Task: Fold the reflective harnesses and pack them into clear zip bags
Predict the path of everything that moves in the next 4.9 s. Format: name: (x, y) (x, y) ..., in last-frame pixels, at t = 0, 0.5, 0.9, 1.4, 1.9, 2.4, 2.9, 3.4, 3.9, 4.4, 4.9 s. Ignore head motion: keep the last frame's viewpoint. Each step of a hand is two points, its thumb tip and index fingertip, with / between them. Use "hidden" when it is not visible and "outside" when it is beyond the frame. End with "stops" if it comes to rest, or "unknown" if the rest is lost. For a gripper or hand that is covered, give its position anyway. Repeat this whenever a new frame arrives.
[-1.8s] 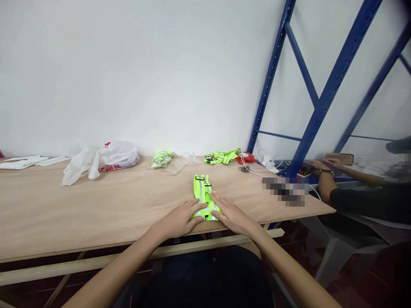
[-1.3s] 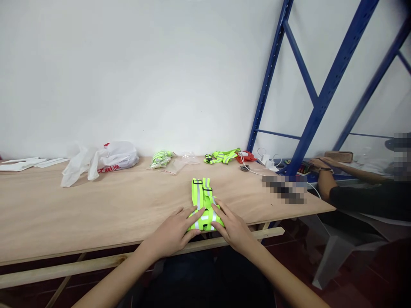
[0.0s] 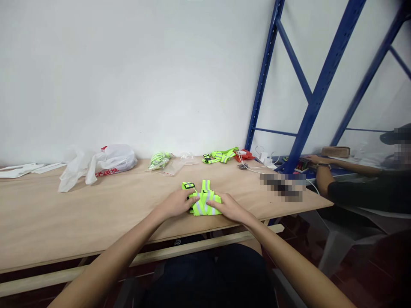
neon yellow reflective harness: (204, 200) (201, 199) (208, 208) (205, 207) (205, 206) (209, 200) (206, 196) (206, 197) (201, 195) stops
left hand: (200, 197)/(197, 200) (198, 193)/(197, 198) (204, 210)/(205, 200) (199, 207)/(201, 209) (204, 218)/(202, 215) (202, 194)/(199, 198) (202, 186)/(195, 188) (203, 187)/(199, 189) (202, 188)/(199, 185) (178, 178)/(179, 178) (171, 178)/(173, 175)
right hand: (206, 202)/(204, 200) (208, 200)/(202, 192) (211, 225)/(206, 202) (209, 224)/(207, 210) (208, 219)/(208, 210) (207, 191)/(209, 198) (207, 186)/(211, 188) (203, 191)/(204, 185) (199, 202)/(198, 185) stops

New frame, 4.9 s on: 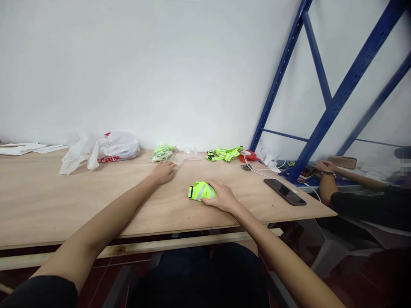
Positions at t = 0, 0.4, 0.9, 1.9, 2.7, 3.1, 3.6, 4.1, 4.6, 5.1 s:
neon yellow reflective harness: (202, 191) (203, 192) (203, 191) (223, 189) (217, 192) (217, 191) (212, 192) (205, 192) (209, 196) (208, 198)
clear zip bag: (178, 159) (178, 160) (181, 171) (183, 188) (184, 188) (187, 187) (189, 191) (189, 190) (190, 194) (190, 194)
left hand: (173, 171)/(175, 168) (172, 171)/(172, 164) (174, 167)/(176, 165) (195, 188)/(193, 181) (194, 200)/(198, 173) (197, 199)/(202, 172) (205, 207)/(210, 176) (207, 207)/(211, 179) (206, 208)/(210, 183) (205, 211)/(210, 184)
right hand: (202, 199)/(202, 182) (204, 200)/(202, 183) (204, 199)/(203, 182) (224, 195)/(223, 181) (217, 201)/(215, 183) (217, 199)/(216, 183) (212, 200)/(211, 184) (203, 200)/(203, 183) (211, 205)/(212, 187) (214, 207)/(210, 189)

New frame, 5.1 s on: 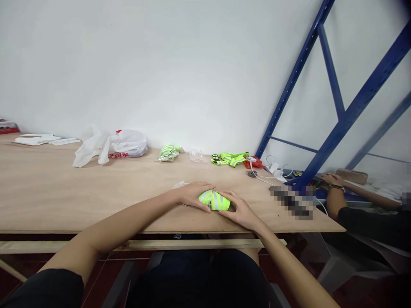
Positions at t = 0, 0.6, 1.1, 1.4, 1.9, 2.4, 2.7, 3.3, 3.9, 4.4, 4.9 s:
neon yellow reflective harness: (214, 201) (212, 201) (210, 201) (210, 200) (215, 199) (214, 201) (211, 203) (208, 208) (199, 202) (199, 205) (196, 202)
clear zip bag: (197, 196) (199, 196) (200, 198) (201, 198) (204, 201) (206, 202) (209, 203) (211, 210) (206, 208) (204, 210) (203, 212)
left hand: (210, 214)/(216, 188) (213, 218)/(223, 194) (203, 219)/(217, 190) (206, 216)/(218, 189) (221, 210)/(227, 197) (218, 220)/(230, 200) (220, 221)/(231, 202) (215, 231)/(232, 198) (215, 233)/(233, 203) (224, 217)/(231, 204) (221, 225)/(227, 210)
right hand: (220, 211)/(216, 193) (213, 207)/(215, 192) (215, 208)/(215, 194) (216, 204)/(217, 194) (223, 197)/(224, 190) (222, 203)/(222, 196) (219, 206)/(216, 205) (215, 218)/(216, 223) (214, 221)/(205, 218) (221, 226)/(213, 225) (231, 228)/(223, 227)

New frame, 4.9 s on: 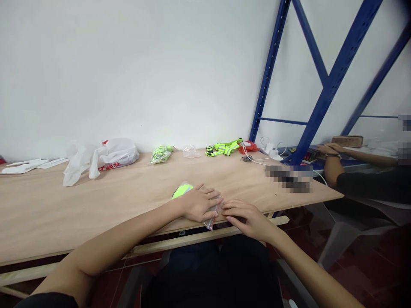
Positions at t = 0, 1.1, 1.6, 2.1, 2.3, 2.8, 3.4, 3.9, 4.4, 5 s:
neon yellow reflective harness: (191, 198) (191, 198) (190, 198) (193, 200) (189, 204) (196, 190) (196, 172) (197, 172) (198, 172) (208, 181)
clear zip bag: (199, 206) (197, 202) (196, 201) (199, 203) (193, 205) (197, 187) (195, 169) (198, 170) (197, 171) (209, 180)
left hand: (219, 216)/(224, 200) (215, 183)/(219, 175) (220, 190)/(225, 183) (212, 192)/(218, 187) (211, 192)/(211, 188) (204, 164)/(202, 168) (187, 156)/(187, 158) (186, 158)/(186, 160) (187, 158)/(185, 160) (205, 174)/(205, 174)
right hand: (228, 216)/(220, 217) (209, 227)/(200, 203) (210, 221)/(196, 214) (211, 223)/(199, 213) (214, 221)/(202, 216) (219, 190)/(215, 177) (205, 153)/(208, 151) (210, 155)/(210, 154) (210, 154)/(210, 155) (225, 177)/(224, 178)

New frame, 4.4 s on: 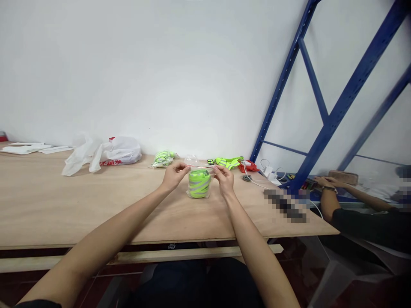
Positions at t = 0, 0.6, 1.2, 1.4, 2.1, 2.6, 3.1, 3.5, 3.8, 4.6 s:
neon yellow reflective harness: (199, 183) (209, 194) (214, 197) (215, 197) (216, 198) (215, 199) (215, 198) (214, 200) (210, 193) (179, 171)
clear zip bag: (199, 181) (210, 193) (214, 198) (216, 199) (216, 200) (215, 201) (215, 200) (214, 203) (210, 195) (180, 173)
left hand: (192, 167)/(189, 169) (207, 186)/(207, 186) (210, 201)/(212, 202) (211, 204)/(213, 207) (211, 204)/(212, 207) (215, 210)/(215, 210) (217, 213)/(216, 213) (214, 216)/(221, 207) (204, 202)/(215, 199) (172, 178)/(180, 176)
right hand: (214, 167)/(213, 168) (226, 193)/(224, 194) (230, 208)/(225, 208) (231, 211)/(225, 209) (229, 213)/(224, 210) (227, 213)/(221, 213) (224, 215)/(219, 214) (226, 216)/(219, 216) (223, 217)/(217, 204) (221, 218)/(215, 214)

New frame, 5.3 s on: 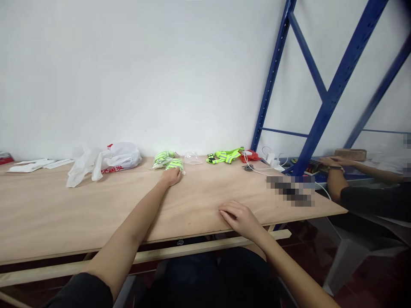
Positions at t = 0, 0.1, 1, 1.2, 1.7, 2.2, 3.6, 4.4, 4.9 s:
neon yellow reflective harness: (225, 157) (225, 157) (225, 157) (225, 157) (225, 160) (220, 177) (216, 193) (217, 196) (218, 188)
clear zip bag: (193, 158) (193, 158) (193, 158) (193, 158) (197, 163) (190, 174) (150, 174) (132, 178) (132, 178)
left hand: (181, 171)/(179, 173) (181, 171)/(178, 171) (211, 168)/(208, 163) (214, 166)/(210, 162) (214, 175)/(211, 174) (196, 191)/(199, 183) (151, 177)/(147, 173) (193, 204)/(199, 186) (169, 164)/(172, 166)
right hand: (222, 211)/(217, 213) (222, 211)/(218, 213) (222, 211)/(219, 214) (222, 211)/(219, 215) (223, 211)/(220, 215) (224, 204)/(223, 186) (235, 204)/(231, 199) (237, 206)/(230, 198) (255, 196)/(250, 192)

